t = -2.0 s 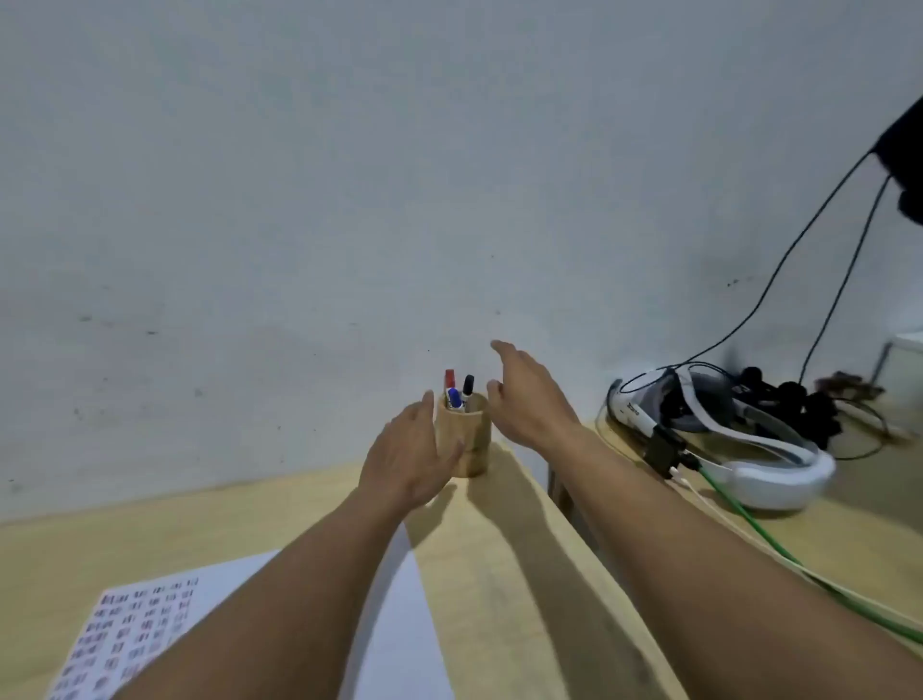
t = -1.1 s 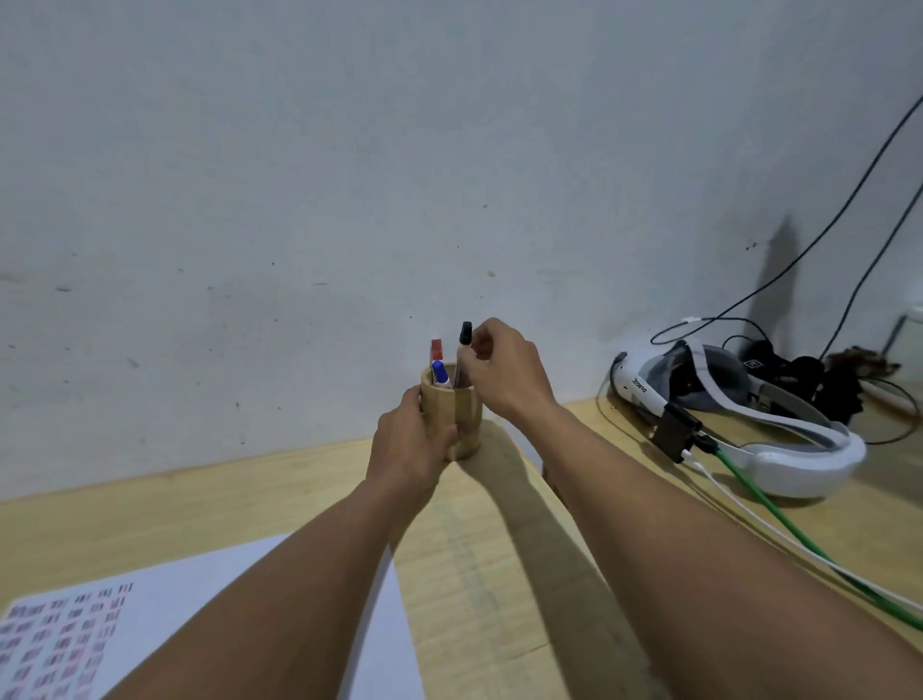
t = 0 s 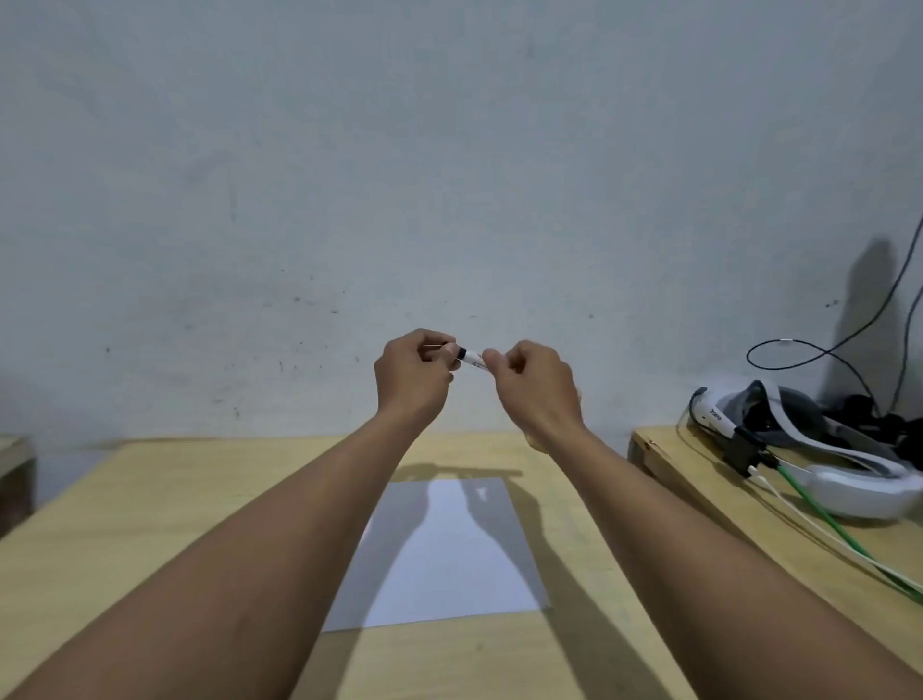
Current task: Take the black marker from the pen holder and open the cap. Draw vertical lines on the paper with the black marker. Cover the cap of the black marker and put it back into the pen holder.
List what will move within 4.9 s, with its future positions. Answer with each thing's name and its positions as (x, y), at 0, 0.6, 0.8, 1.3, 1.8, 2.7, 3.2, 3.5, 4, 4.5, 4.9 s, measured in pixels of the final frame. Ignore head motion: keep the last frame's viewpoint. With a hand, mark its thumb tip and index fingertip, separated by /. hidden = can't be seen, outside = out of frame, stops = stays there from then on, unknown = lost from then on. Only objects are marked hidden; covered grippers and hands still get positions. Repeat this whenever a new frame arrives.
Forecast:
black marker: (480, 362) (450, 381) (439, 391) (397, 438) (379, 476) (377, 498) (395, 473) (397, 473) (395, 445) (436, 414) (464, 406)
black marker cap: (459, 352) (393, 374) (356, 399) (280, 478) (276, 494) (276, 494) (276, 488) (276, 486) (303, 454) (370, 420) (412, 406)
left hand: (449, 349)/(456, 349) (383, 370)/(391, 381) (347, 392)/(355, 396) (271, 489)/(289, 480) (249, 505)/(249, 481) (252, 536)/(260, 507) (280, 492)/(284, 472) (275, 492)/(280, 479) (295, 447)/(302, 442) (364, 415)/(369, 414) (407, 399)/(412, 403)
right hand: (492, 349)/(502, 376) (421, 373)/(417, 380) (407, 388)/(401, 396) (363, 457)/(355, 469) (348, 498)/(357, 505) (347, 523)/(365, 539) (355, 487)/(369, 494) (369, 481)/(361, 499) (365, 447)/(362, 452) (409, 411)/(407, 420) (439, 397)/(437, 411)

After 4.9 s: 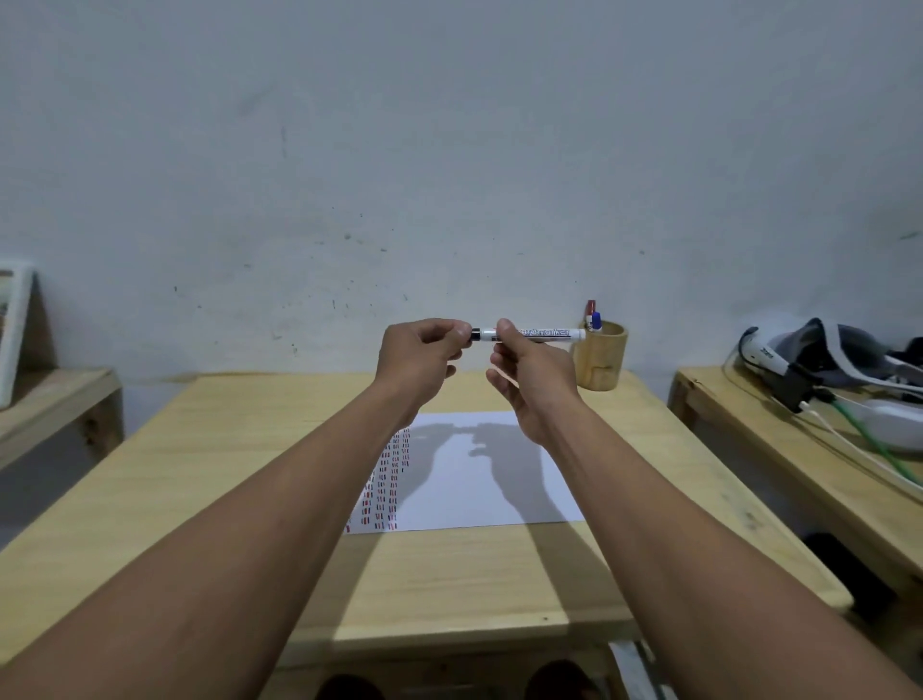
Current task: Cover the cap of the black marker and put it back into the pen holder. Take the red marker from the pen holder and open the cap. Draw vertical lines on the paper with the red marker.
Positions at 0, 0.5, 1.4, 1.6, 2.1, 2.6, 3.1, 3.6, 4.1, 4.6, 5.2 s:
black marker: (522, 335) (550, 323) (622, 302) (608, 316) (602, 326) stops
black marker cap: (473, 333) (530, 302) (628, 276) (609, 301) (600, 317) stops
red marker: (588, 316) (588, 316) (588, 316) (588, 316) (588, 316) (602, 307) (619, 275) (565, 270) (546, 287) (477, 323) (438, 400)
red marker cap: (590, 307) (590, 307) (590, 307) (590, 307) (590, 307) (606, 292) (612, 235) (546, 261) (492, 280) (379, 347) (342, 419)
left hand: (467, 327)/(472, 331) (530, 282)/(535, 290) (614, 364)/(583, 338) (607, 365)/(587, 341) (612, 362)/(587, 338) (614, 361)/(588, 337) (565, 310)/(559, 289) (538, 254)/(545, 251) (480, 271)/(490, 280) (373, 335)/(381, 336) (336, 420)/(335, 395)
right hand: (498, 326)/(497, 339) (547, 337)/(539, 325) (619, 300)/(623, 293) (613, 325)/(613, 333) (610, 305)/(608, 309) (609, 304)/(611, 311) (617, 247)/(614, 246) (573, 253)/(580, 255) (503, 272)/(500, 283) (437, 316)/(434, 329) (410, 423)/(414, 429)

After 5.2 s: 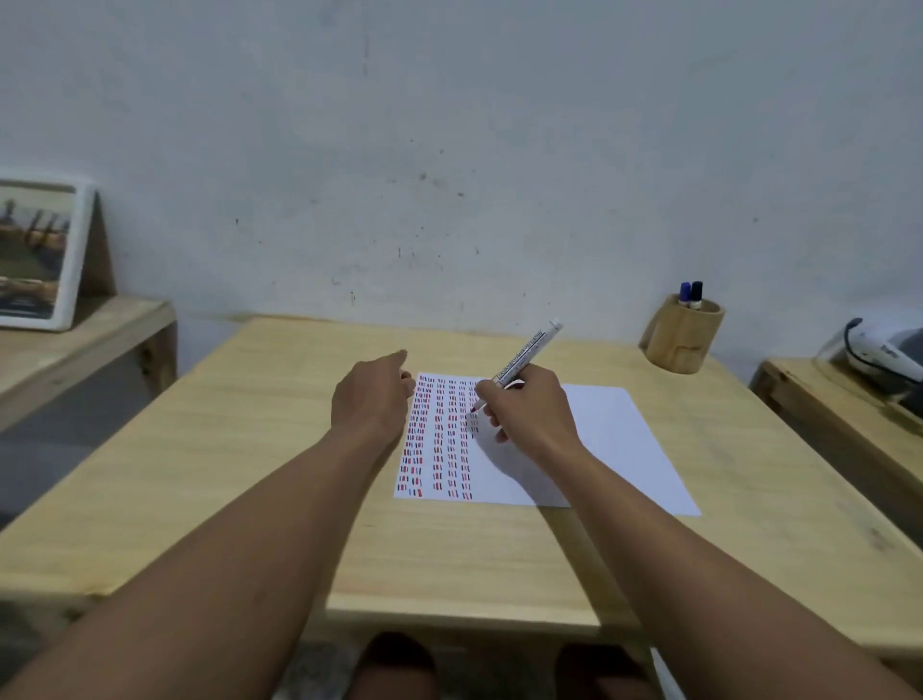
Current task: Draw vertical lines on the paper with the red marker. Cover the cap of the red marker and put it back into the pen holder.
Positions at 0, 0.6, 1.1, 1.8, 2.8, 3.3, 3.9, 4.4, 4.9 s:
red marker: (516, 365) (517, 388) (517, 388) (546, 363) (621, 324) (617, 313) (736, 257) (744, 262) (687, 283)
red marker cap: (405, 375) (406, 382) (406, 382) (401, 370) (565, 310) (599, 293) (737, 221) (771, 227) (692, 277)
left hand: (402, 375)/(399, 349) (388, 407)/(384, 392) (390, 408)/(388, 387) (403, 372)/(406, 363) (563, 307)/(567, 304) (601, 278)/(600, 272) (668, 273)/(664, 272) (712, 342)/(659, 302) (687, 350)/(687, 317)
right hand: (486, 387)/(488, 395) (489, 410)/(501, 423) (487, 409)/(501, 427) (519, 367)/(512, 377) (595, 311)/(587, 323) (622, 310)/(612, 314) (730, 263)/(720, 279) (750, 253)/(745, 250) (724, 282)/(715, 268)

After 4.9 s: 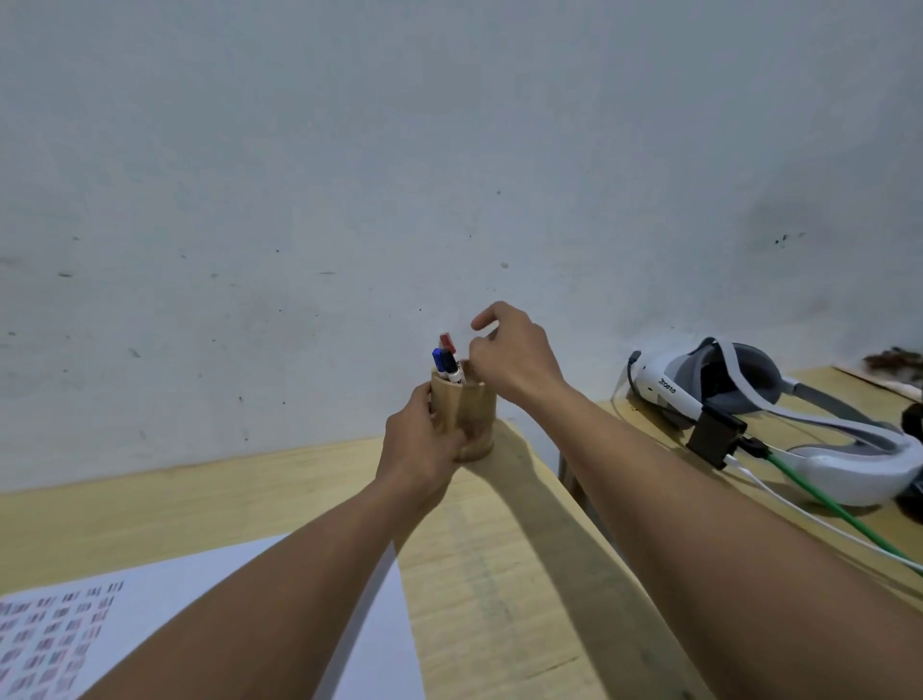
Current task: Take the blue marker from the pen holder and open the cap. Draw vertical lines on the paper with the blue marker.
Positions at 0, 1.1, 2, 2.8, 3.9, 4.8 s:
blue marker: (441, 367) (446, 296) (282, 332) (145, 430) (114, 640) (139, 617)
blue marker cap: (438, 358) (453, 247) (249, 327) (6, 429) outside outside
left hand: (462, 435)/(454, 393) (456, 423)/(426, 378) (216, 332)/(225, 317) outside outside outside
right hand: (481, 345)/(472, 327) (450, 261)/(457, 261) (288, 331)/(291, 320) (77, 418)/(48, 442) (48, 690)/outside (65, 664)/(96, 685)

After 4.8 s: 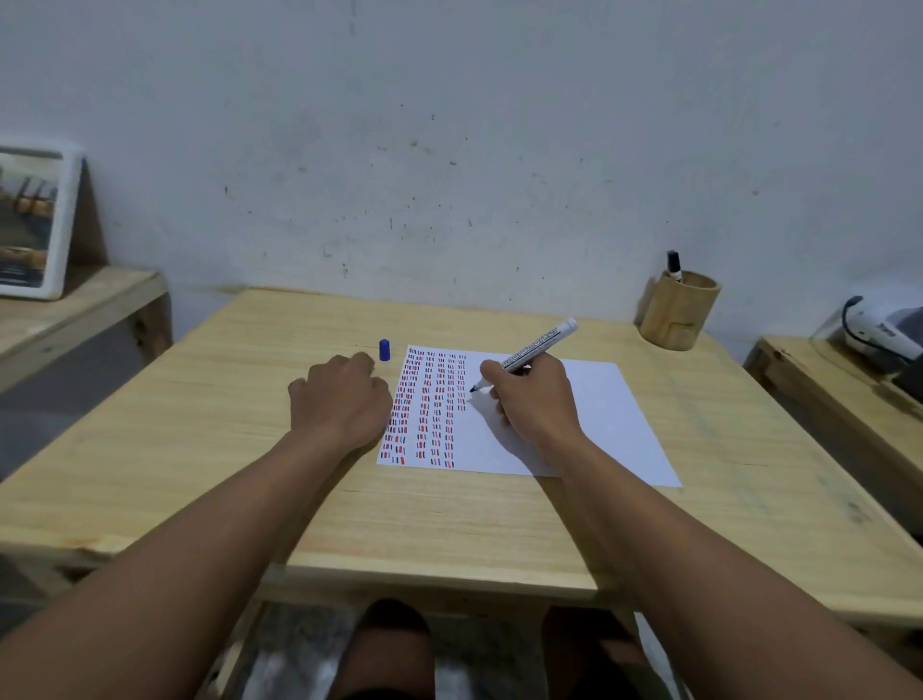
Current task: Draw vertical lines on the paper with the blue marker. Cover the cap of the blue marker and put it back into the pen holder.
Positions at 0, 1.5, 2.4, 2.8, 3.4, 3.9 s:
blue marker: (524, 357) (618, 289) (634, 265) (723, 241) (711, 264) (713, 268)
blue marker cap: (384, 349) (553, 283) (639, 224) (749, 191) (719, 244) (717, 254)
left hand: (371, 377)/(367, 366) (544, 271)/(548, 279) (624, 197)/(634, 211) (661, 283)/(640, 266) (683, 324)/(670, 301) (690, 317)/(671, 300)
right hand: (490, 368)/(493, 386) (588, 274)/(577, 290) (636, 263)/(627, 269) (734, 221)/(728, 221) (712, 265)/(711, 281) (725, 275)/(728, 267)

